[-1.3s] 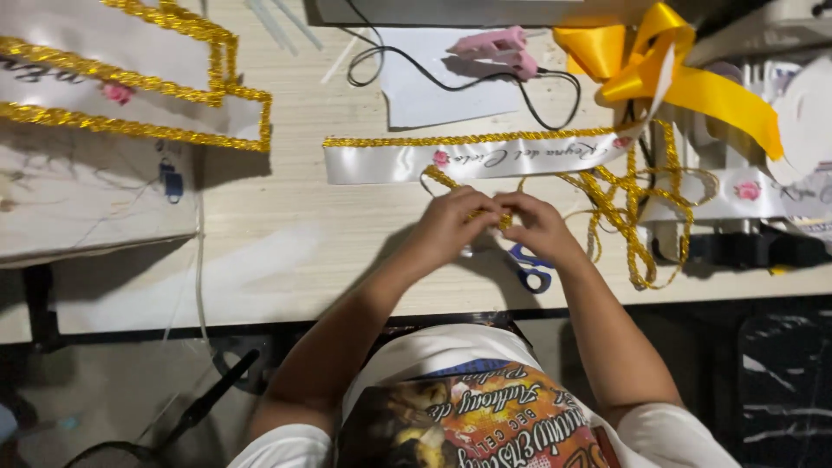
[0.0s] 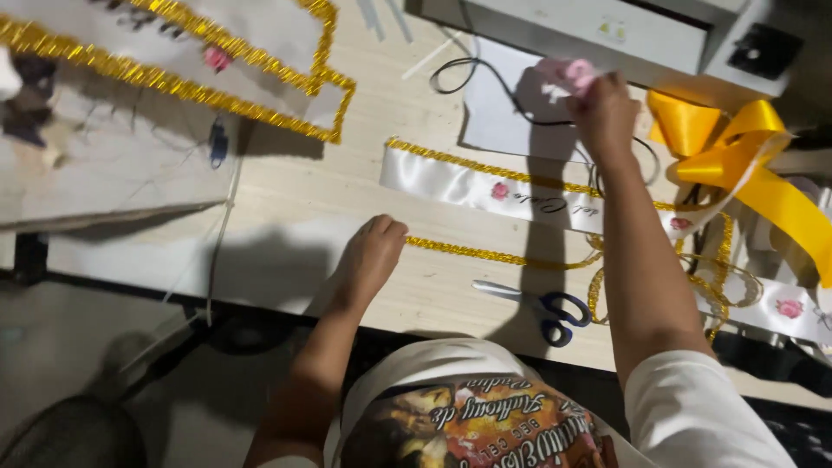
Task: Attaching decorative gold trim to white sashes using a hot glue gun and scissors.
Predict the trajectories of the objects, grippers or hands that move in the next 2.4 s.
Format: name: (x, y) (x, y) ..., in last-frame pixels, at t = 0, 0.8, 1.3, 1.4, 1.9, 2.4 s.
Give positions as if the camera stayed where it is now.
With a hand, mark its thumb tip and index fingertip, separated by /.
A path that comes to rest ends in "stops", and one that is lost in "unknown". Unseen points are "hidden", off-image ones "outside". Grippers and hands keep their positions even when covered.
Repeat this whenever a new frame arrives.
pink hot glue gun: (569, 75) (438, 172) (422, 170) (423, 169) (422, 171) (438, 172)
long strand of gold trim: (501, 256) (424, 205) stops
left hand: (401, 241)/(402, 234) (386, 174)/(392, 157) stops
right hand: (573, 108)/(587, 102) (446, 191)/(450, 183) (431, 188)/(446, 181) (432, 188)/(448, 180) (432, 190)/(446, 177) (447, 191)/(463, 181)

